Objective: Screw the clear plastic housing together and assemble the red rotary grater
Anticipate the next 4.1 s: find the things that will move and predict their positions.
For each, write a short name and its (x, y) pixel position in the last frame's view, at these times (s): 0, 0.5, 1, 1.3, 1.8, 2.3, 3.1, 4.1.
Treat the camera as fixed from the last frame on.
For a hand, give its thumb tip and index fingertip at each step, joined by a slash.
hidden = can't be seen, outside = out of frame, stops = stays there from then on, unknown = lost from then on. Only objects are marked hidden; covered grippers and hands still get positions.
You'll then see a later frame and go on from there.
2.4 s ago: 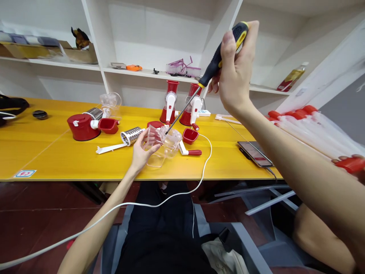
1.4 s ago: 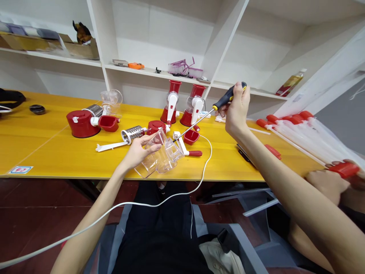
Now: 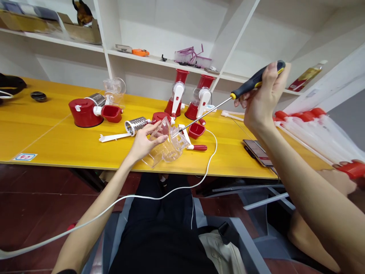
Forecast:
black and yellow screwdriver: (234, 96) (231, 101) (225, 90) (214, 71) (200, 63) (202, 65) (201, 63) (203, 66)
left hand: (167, 137)/(166, 125) (169, 138)/(166, 122) (164, 135)/(161, 121) (165, 134)/(159, 122) stops
right hand: (273, 63)/(267, 77) (264, 73)/(257, 87) (256, 64)/(248, 65) (234, 39)/(239, 37) (215, 35)/(218, 14) (218, 37)/(224, 16) (211, 26)/(224, 10) (209, 42)/(227, 24)

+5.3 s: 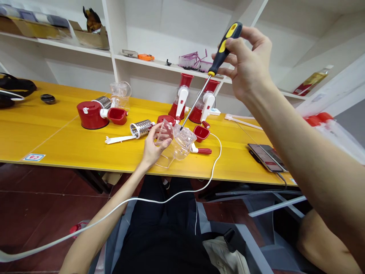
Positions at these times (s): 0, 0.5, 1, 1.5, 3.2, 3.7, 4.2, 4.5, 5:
black and yellow screwdriver: (212, 72) (213, 72) (214, 69) (208, 63) (215, 73) (223, 74) (231, 76) (237, 77) (235, 90)
left hand: (171, 140)/(163, 125) (170, 140)/(163, 125) (175, 144)/(164, 125) (182, 144)/(178, 121) (181, 143)/(181, 128) (180, 142)/(182, 130) (180, 143)/(183, 133) (180, 142)/(184, 132) (180, 142)/(180, 124)
right hand: (224, 46)/(233, 34) (226, 47)/(235, 35) (224, 37)/(248, 16) (227, 25)/outside (228, 45)/(252, 12) unknown

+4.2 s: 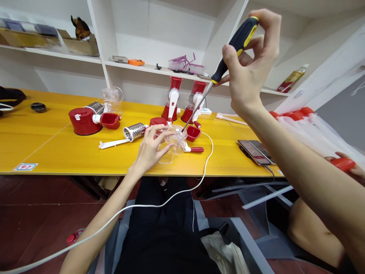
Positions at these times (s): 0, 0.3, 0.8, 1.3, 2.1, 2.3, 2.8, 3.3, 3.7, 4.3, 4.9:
black and yellow screwdriver: (210, 81) (215, 82) (217, 92) (218, 91) (242, 78) (223, 110) (200, 118) (198, 124) stops
clear plastic grater housing: (171, 142) (170, 142) (170, 140) (170, 141) (174, 141) (177, 141) (180, 139) (179, 140) (180, 141) (182, 141) (181, 139)
left hand: (172, 144)/(174, 134) (171, 143)/(174, 133) (171, 143)/(170, 126) (172, 145)/(172, 128) (173, 144)/(176, 134) (173, 141)/(177, 133) (180, 132)/(176, 119) (181, 138)/(185, 128) (192, 138)/(190, 129) (185, 145)/(191, 133) (181, 143)/(182, 135)

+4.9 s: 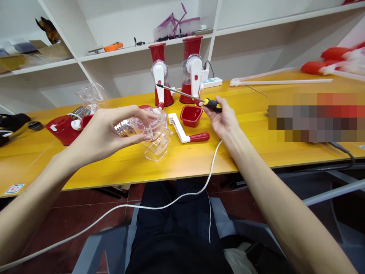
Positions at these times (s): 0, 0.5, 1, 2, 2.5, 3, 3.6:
black and yellow screwdriver: (197, 100) (197, 100) (197, 101) (198, 102) (197, 102) (202, 104) (185, 39)
left hand: (150, 137)/(151, 125) (148, 139)/(148, 125) (138, 140)/(140, 126) (158, 153)/(135, 127) (151, 150)/(141, 130) (150, 151)/(140, 131) (155, 155)/(136, 125)
right hand: (216, 95)/(216, 100) (216, 95)/(216, 101) (216, 96)/(215, 101) (218, 92)/(216, 102) (216, 95)/(215, 101) (217, 91)/(217, 102) outside

